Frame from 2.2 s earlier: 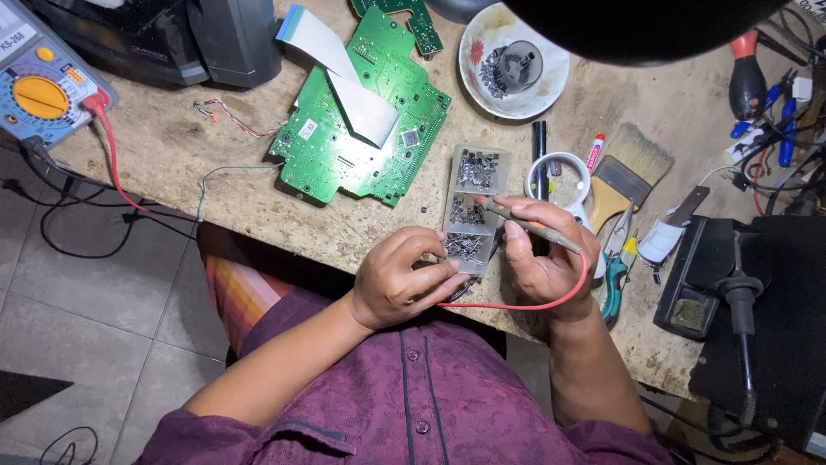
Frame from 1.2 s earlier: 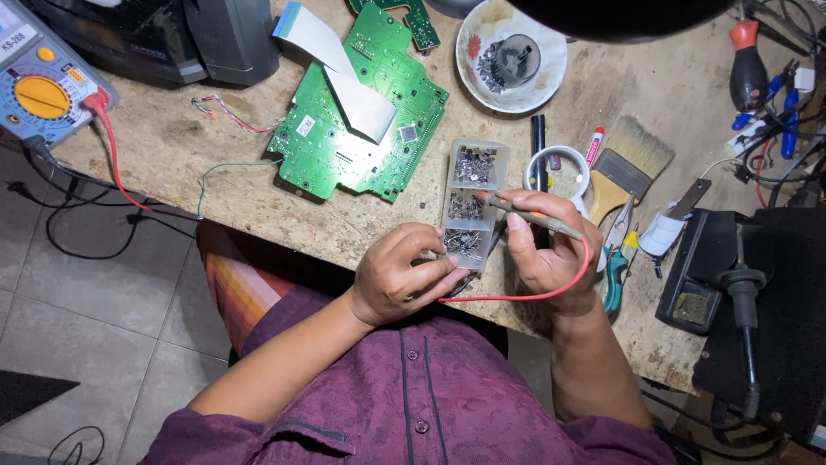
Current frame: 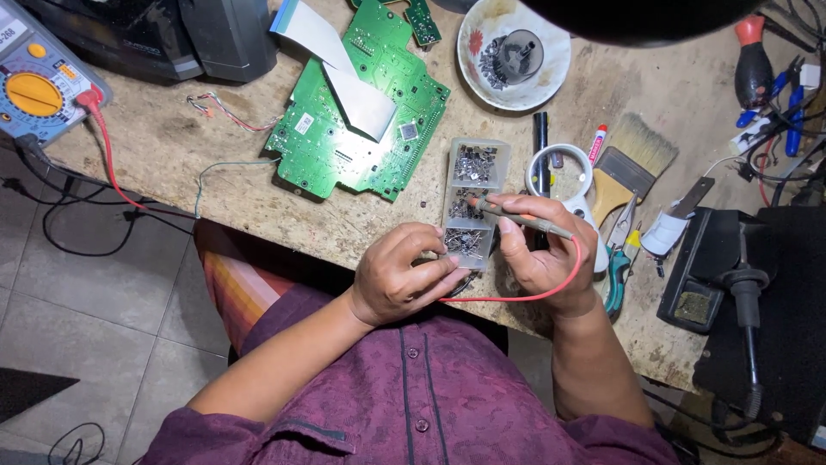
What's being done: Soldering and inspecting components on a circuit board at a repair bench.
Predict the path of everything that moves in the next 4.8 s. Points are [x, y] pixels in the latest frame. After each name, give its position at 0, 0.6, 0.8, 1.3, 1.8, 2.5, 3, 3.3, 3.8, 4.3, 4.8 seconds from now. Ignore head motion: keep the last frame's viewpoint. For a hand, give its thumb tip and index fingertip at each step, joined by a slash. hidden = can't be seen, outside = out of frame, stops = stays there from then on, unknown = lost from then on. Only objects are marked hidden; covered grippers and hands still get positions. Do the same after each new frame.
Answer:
red-lead multimeter probe: [521, 218] [524, 222] [533, 217] [530, 220] [542, 224] [525, 230] [543, 226] [531, 229] [529, 227] [523, 225] [547, 226]
right hand: [501, 215]/[507, 207] [503, 219]/[508, 212] [514, 211]/[520, 204] [507, 217]/[513, 207] [518, 219]/[525, 212] [503, 224]/[507, 216] [520, 220]/[525, 212] [510, 224]/[516, 218] [507, 223]/[512, 214] [502, 224]/[507, 216] [523, 218]/[530, 214]

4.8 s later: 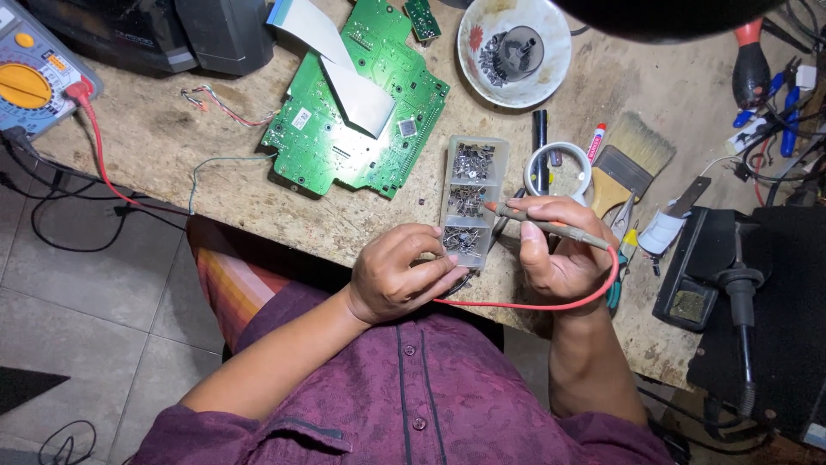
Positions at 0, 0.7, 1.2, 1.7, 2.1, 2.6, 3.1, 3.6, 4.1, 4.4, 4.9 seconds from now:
red-lead multimeter probe: [547, 225] [532, 223] [532, 217] [545, 224] [411, 305] [397, 322] [403, 326] [406, 327] [365, 292] [280, 243] [214, 192]
left hand: [460, 266]/[451, 264] [459, 266]/[451, 264] [459, 262]/[452, 259] [459, 260]/[453, 252] [429, 251]/[424, 228] [427, 263]/[410, 258] [433, 259]/[404, 268] [435, 258]/[406, 268] [366, 225]/[339, 241] [240, 175]/[223, 215] [149, 137]/[132, 103]
right hand: [523, 217]/[531, 212] [511, 217]/[517, 211] [512, 212]/[517, 205] [528, 225]/[540, 216] [422, 309]/[410, 306] [474, 205]/[474, 197] [466, 195]/[469, 191] [468, 196]/[475, 194] [469, 190]/[478, 190] [473, 196]/[477, 193] [466, 193]/[481, 193]

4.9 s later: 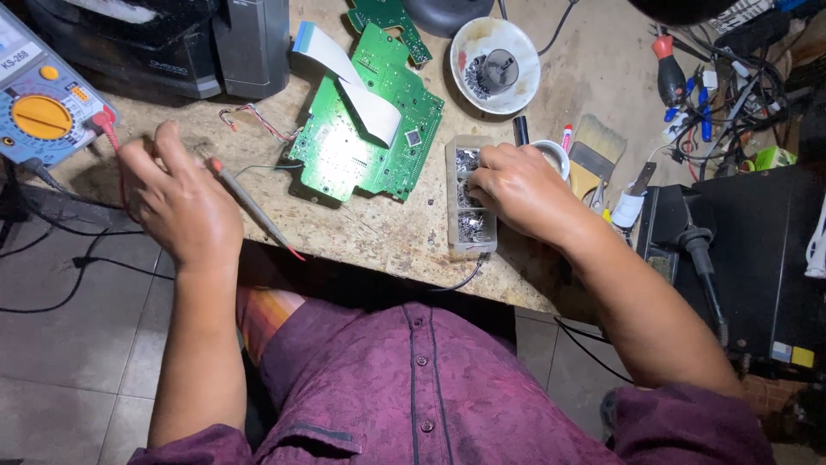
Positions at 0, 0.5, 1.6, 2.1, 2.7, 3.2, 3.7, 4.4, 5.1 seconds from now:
clear compartment parts box: [471, 195] [471, 195] [469, 196] [496, 193] [511, 153] stops
left hand: [182, 161]/[173, 128] [415, 231]/[409, 215] [472, 190]/[470, 183] [426, 206]/[425, 198] [416, 216]/[417, 204] [424, 219]/[414, 205] [421, 219]/[412, 208] [422, 219]/[412, 211] [423, 223]/[421, 209]
right hand: [472, 190]/[483, 190] [477, 193]/[485, 190] [477, 254]/[481, 237] [500, 252]/[502, 238] [483, 203]/[496, 189] [436, 208]/[425, 206] [430, 212]/[424, 204] [429, 213]/[422, 204] [445, 219]/[440, 207]

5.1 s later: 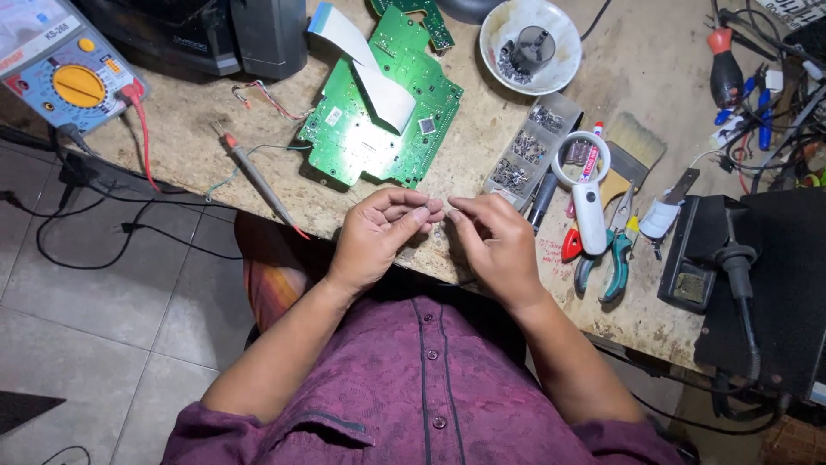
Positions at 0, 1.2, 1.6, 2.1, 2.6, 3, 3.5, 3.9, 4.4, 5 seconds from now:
tiny electronic switch: [435, 209] [429, 221] [439, 211] [448, 207] [448, 200] [450, 205] [441, 202] [439, 201] [440, 208] [436, 229]
teal-handled needle-nose pliers: [616, 243] [616, 243] [615, 244] [646, 259] [551, 255] [501, 250] [491, 249] [488, 249] [488, 256] [669, 282]
left hand: [428, 212]/[428, 199] [424, 227]/[423, 214] [434, 210]/[436, 200] [440, 211]/[442, 197] [440, 202]/[440, 191] [447, 209]/[435, 195] [441, 210]/[417, 204] [439, 209]/[414, 199] [435, 215]/[407, 210] [433, 226]/[440, 216]
right hand: [453, 211]/[448, 198] [545, 225]/[549, 210] [608, 256]/[627, 271] [685, 260]/[687, 277] [553, 271]/[544, 277] [502, 276]/[509, 280] [480, 271]/[498, 269] [479, 268]/[499, 269] [481, 276]/[490, 276] [654, 296]/[664, 305]

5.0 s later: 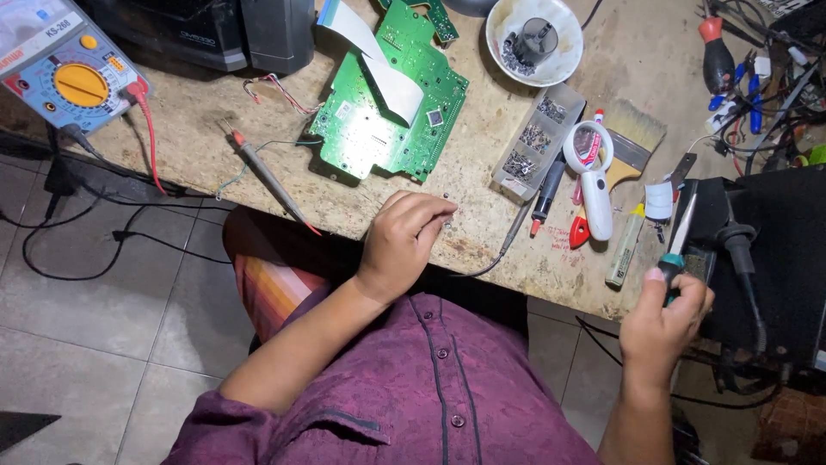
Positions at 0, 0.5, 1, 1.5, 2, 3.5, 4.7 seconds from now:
red-lead multimeter probe: [268, 178] [268, 178] [268, 178] [273, 191] [293, 260] [412, 244] [407, 251]
black-lead multimeter probe: [514, 226] [514, 226] [514, 226] [517, 239] [568, 293] [505, 240] [487, 260]
teal-handled needle-nose pliers: [671, 264] [641, 260] stops
left hand: [444, 217]/[452, 206] [410, 213]/[428, 205] [222, 190]/[252, 177] [267, 185]/[275, 197] [304, 263]/[304, 264] [439, 230]/[433, 220] [438, 235]/[434, 222]
right hand: [658, 278]/[667, 286] [627, 273]/[646, 278] [525, 252]/[530, 240] [520, 249]/[507, 247] [559, 298]/[577, 242] [459, 227]/[456, 221] [452, 236]/[457, 227]

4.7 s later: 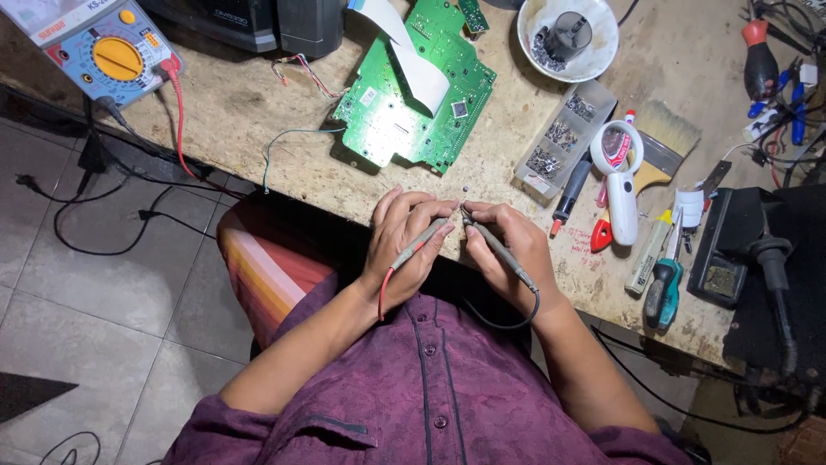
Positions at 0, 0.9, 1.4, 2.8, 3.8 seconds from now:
red-lead multimeter probe: [421, 240] [429, 229] [430, 228] [447, 247] [444, 245]

